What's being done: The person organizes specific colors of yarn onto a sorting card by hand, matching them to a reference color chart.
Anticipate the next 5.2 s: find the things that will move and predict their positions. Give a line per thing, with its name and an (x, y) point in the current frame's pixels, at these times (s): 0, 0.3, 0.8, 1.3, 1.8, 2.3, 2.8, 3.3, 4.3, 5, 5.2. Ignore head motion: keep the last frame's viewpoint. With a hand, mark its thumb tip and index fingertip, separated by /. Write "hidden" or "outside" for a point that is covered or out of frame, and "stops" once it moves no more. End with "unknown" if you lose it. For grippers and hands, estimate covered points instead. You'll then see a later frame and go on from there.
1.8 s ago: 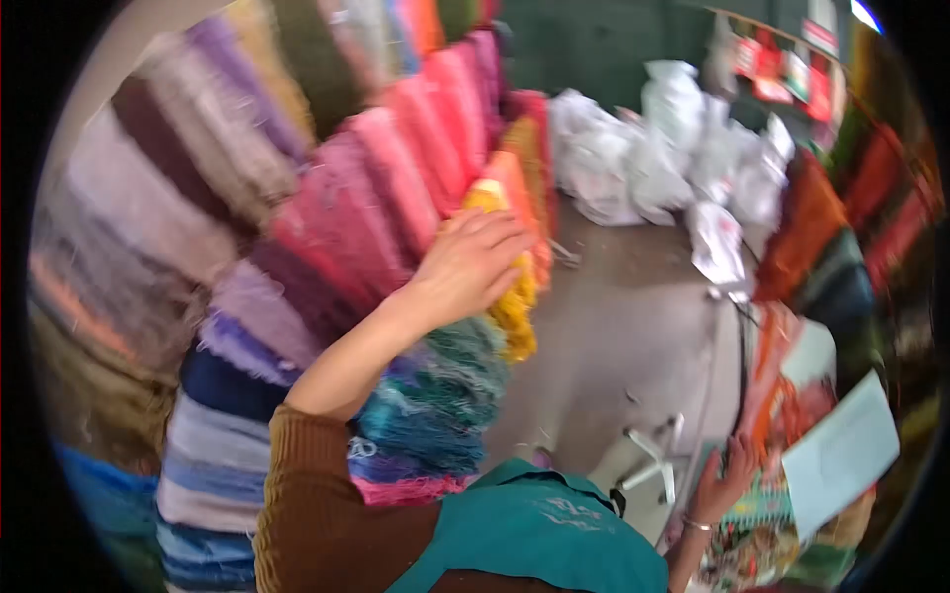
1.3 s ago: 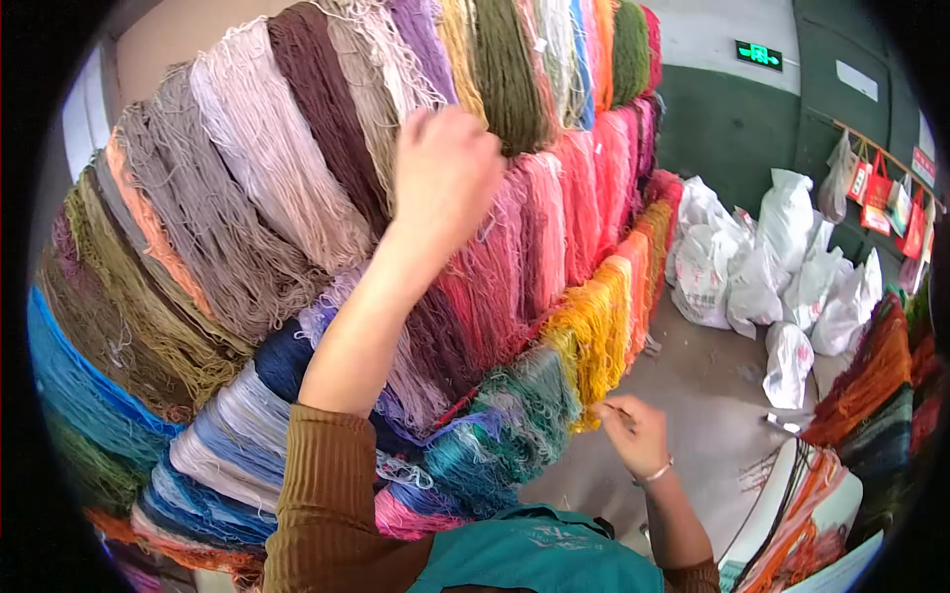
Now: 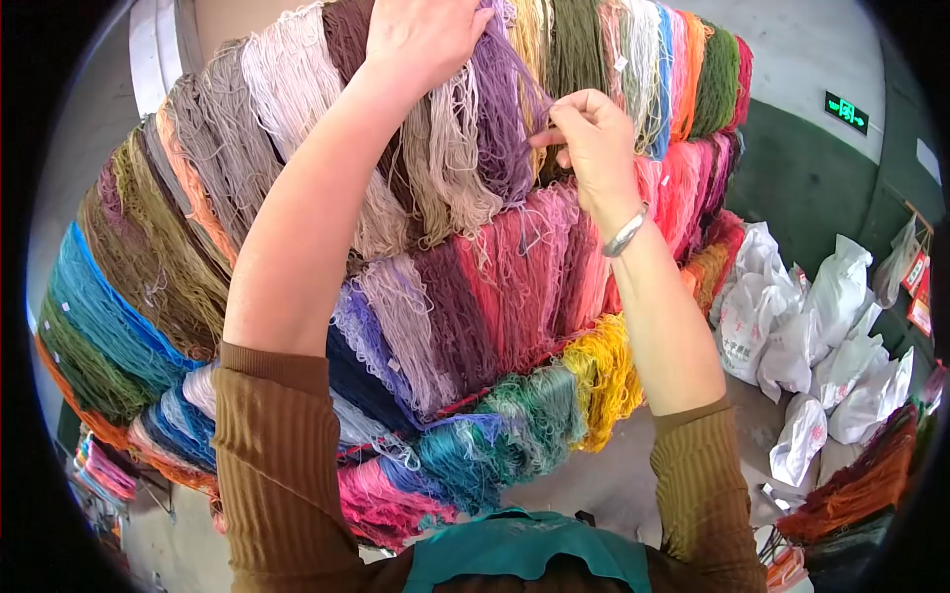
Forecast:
bunch of purple yarn strands: (531, 92) (572, 82) (597, 313) (671, 446) (525, 138) (585, 141) (607, 389) (666, 500) (512, 192) (580, 203) (593, 196)
left hand: (492, 11)/outside (480, 9)/outside (465, 11)/outside stops
right hand: (557, 109)/(561, 113) (604, 106)/(605, 111) (627, 374)/(623, 372) (667, 408)/(670, 416) (513, 122)/(516, 119) (607, 182)/(609, 179) (628, 452)/(626, 447) (668, 466)/(670, 473) (492, 196)/(495, 195) (578, 211)/(573, 203) (596, 209)/(598, 199)

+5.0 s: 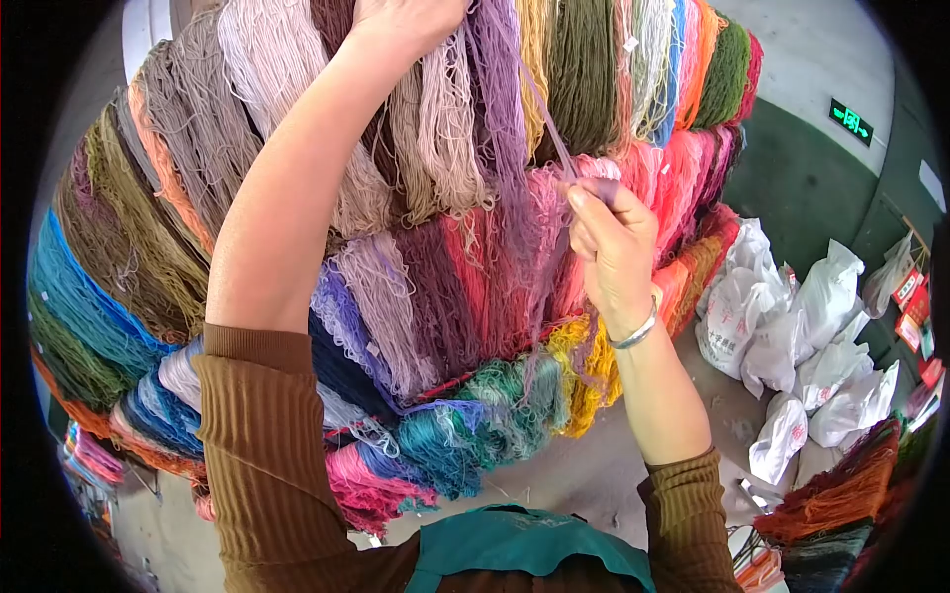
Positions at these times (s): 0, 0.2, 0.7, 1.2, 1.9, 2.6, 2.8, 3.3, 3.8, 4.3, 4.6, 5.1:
bunch of purple yarn strands: (582, 187) (597, 181) (604, 218) (598, 257) (614, 267) (727, 360) (749, 389) (698, 533) (737, 552) (738, 550) (707, 592) outside
left hand: outside outside outside outside outside (608, 246)/(641, 224) (745, 388)/(775, 361) (767, 535)/(751, 561) unknown
right hand: (579, 195)/(574, 186) (599, 195)/(603, 184) (616, 226)/(604, 216) (611, 246)/(591, 239) (628, 250)/(613, 240) (747, 341)/(746, 346) (759, 387)/(753, 397) (740, 549)/(736, 543) (625, 550)/(624, 547) (696, 584)/(702, 584) outside outside

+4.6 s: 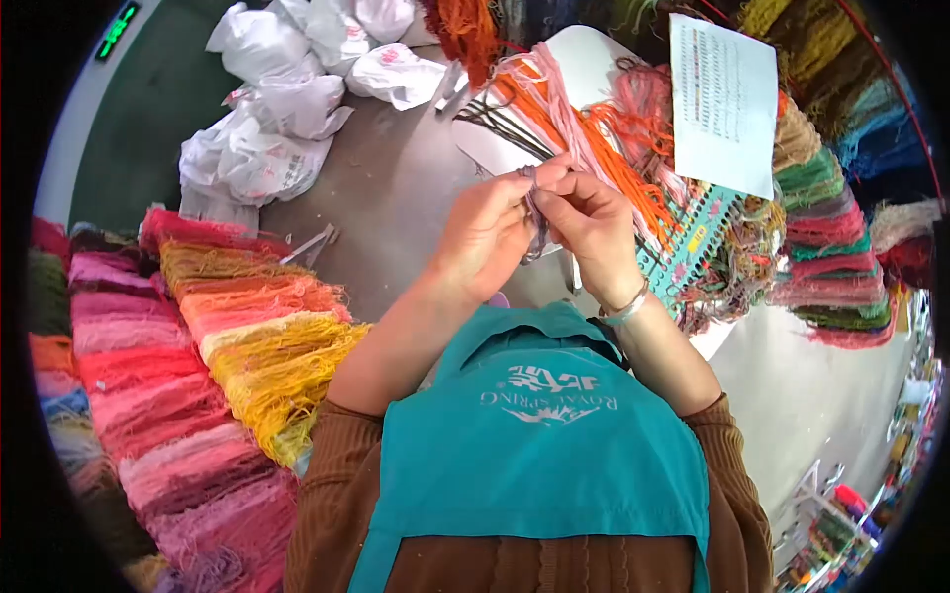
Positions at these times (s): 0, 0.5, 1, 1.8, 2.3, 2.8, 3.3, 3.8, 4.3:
bunch of purple yarn strands: (534, 215) (585, 208) (583, 232) (375, 163) (583, 218) (590, 218) (589, 206) (578, 194) (602, 220)
teal yarn sorting card: (653, 270) (653, 270) (653, 270) (653, 270) (653, 270) (620, 249) (617, 241) (613, 241) (620, 256)
left hand: (520, 175)/(559, 168) (584, 187)/(610, 188) (525, 187)/(536, 196) (406, 152)/(403, 161) (610, 233)/(604, 243) (605, 231)/(608, 234) (607, 223)/(607, 225) (598, 212)/(595, 215) (617, 229)/(607, 238)
right hand: (543, 197)/(541, 197) (600, 213)/(594, 213) (718, 277)/(713, 280) (775, 340)/(780, 324) (616, 256)/(618, 237) (631, 232)/(630, 229) (625, 233)/(627, 230) (617, 231)/(624, 228) (626, 216)/(624, 218)

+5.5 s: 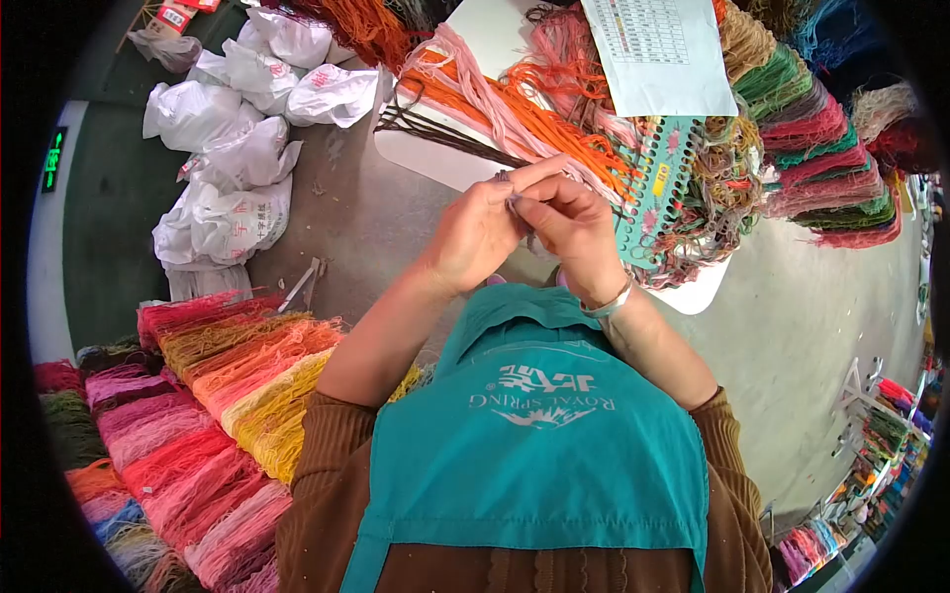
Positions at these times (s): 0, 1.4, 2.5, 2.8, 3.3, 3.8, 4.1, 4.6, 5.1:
bunch of purple yarn strands: (515, 205) (522, 190) (523, 187) (486, 199) (286, 260) (529, 221) (523, 204) (539, 205) (546, 201)
left hand: (505, 180)/(560, 164) (541, 203)/(573, 178) (532, 188)/(558, 184) (378, 169)/(372, 188) (205, 239)/(211, 240) (555, 236)/(564, 231) (556, 213)/(553, 224) (556, 205)/(555, 193) (572, 219)/(569, 215)
right hand: (525, 204)/(523, 199) (567, 203)/(566, 206) (554, 204)/(551, 209) (758, 216)/(752, 223) (864, 358)/(867, 351) (590, 248)/(586, 212) (574, 236)/(570, 213) (592, 205)/(593, 200) (593, 197)/(593, 193)

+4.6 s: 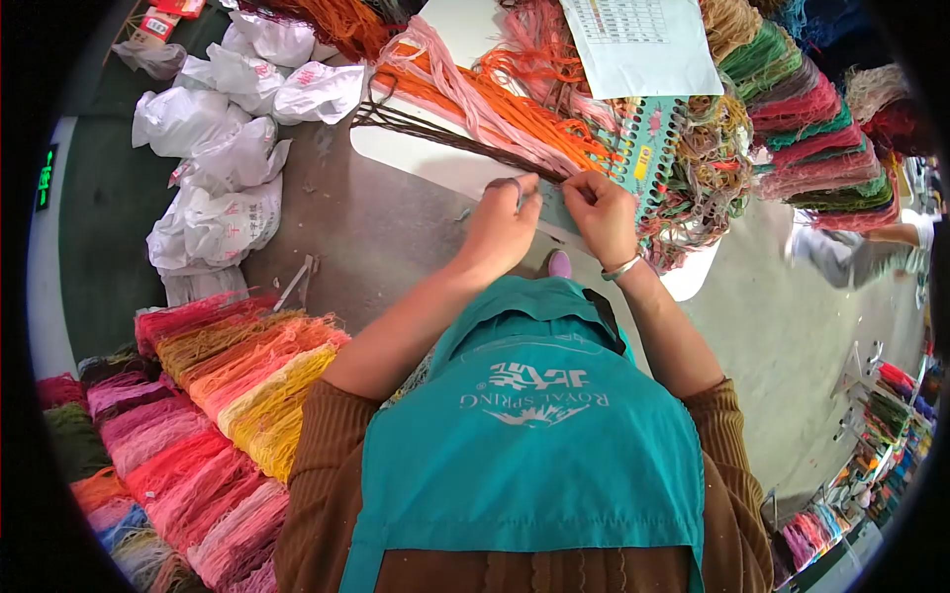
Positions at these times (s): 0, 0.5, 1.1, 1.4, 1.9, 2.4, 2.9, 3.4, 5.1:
bunch of purple yarn strands: (515, 193) (522, 189) (518, 177) (509, 172) (536, 179) (324, 106) (475, 178) (504, 169) (150, 232)
left hand: (532, 193)/(531, 181) (549, 206)/(547, 203) (542, 195)/(548, 189) (534, 184)/(534, 189) (555, 192)/(556, 197) (275, 89)/(274, 97) (448, 131)/(509, 118) (490, 153)/(548, 139) (159, 226)/(164, 226)
right hand: (569, 190)/(570, 186) (569, 183)/(570, 179) (565, 194)/(566, 189) (557, 193)/(565, 187) (558, 173)/(563, 170) (560, 196)/(566, 176) (509, 174)/(510, 163) (529, 167)/(526, 175) (870, 357)/(866, 357)

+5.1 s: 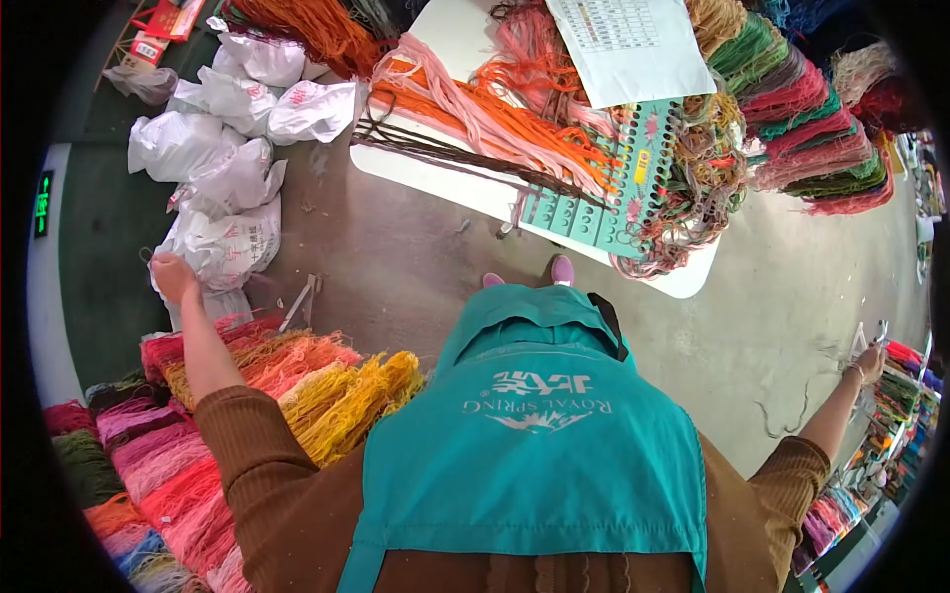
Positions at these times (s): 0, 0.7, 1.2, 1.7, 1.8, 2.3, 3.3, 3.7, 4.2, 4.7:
bunch of purple yarn strands: (153, 258) (516, 203) (536, 195) (545, 190) (537, 189) (554, 190) (498, 198) (529, 190) (542, 182) (549, 180)
teal yarn sorting card: (567, 213) (567, 213) (579, 219) (585, 218) (579, 220) (589, 230) hidden hidden (562, 219) (562, 219)
left hand: (162, 251)/(167, 252) (548, 212)/(550, 216) (554, 201)/(562, 197) (567, 202)/(568, 207) (558, 200)/(556, 204) (578, 203)/(575, 216) (464, 166)/(523, 150) (511, 184)/(561, 153) (545, 193)/(585, 170) (543, 188)/(584, 168)
right hand: (876, 336)/(871, 337) (564, 231)/(558, 207) (589, 203)/(592, 201) (585, 205)/(587, 202) (581, 207)/(586, 201) (579, 186)/(580, 188) (530, 211)/(530, 195) (543, 209)/(541, 210) (566, 203)/(559, 205) (577, 196)/(569, 202)

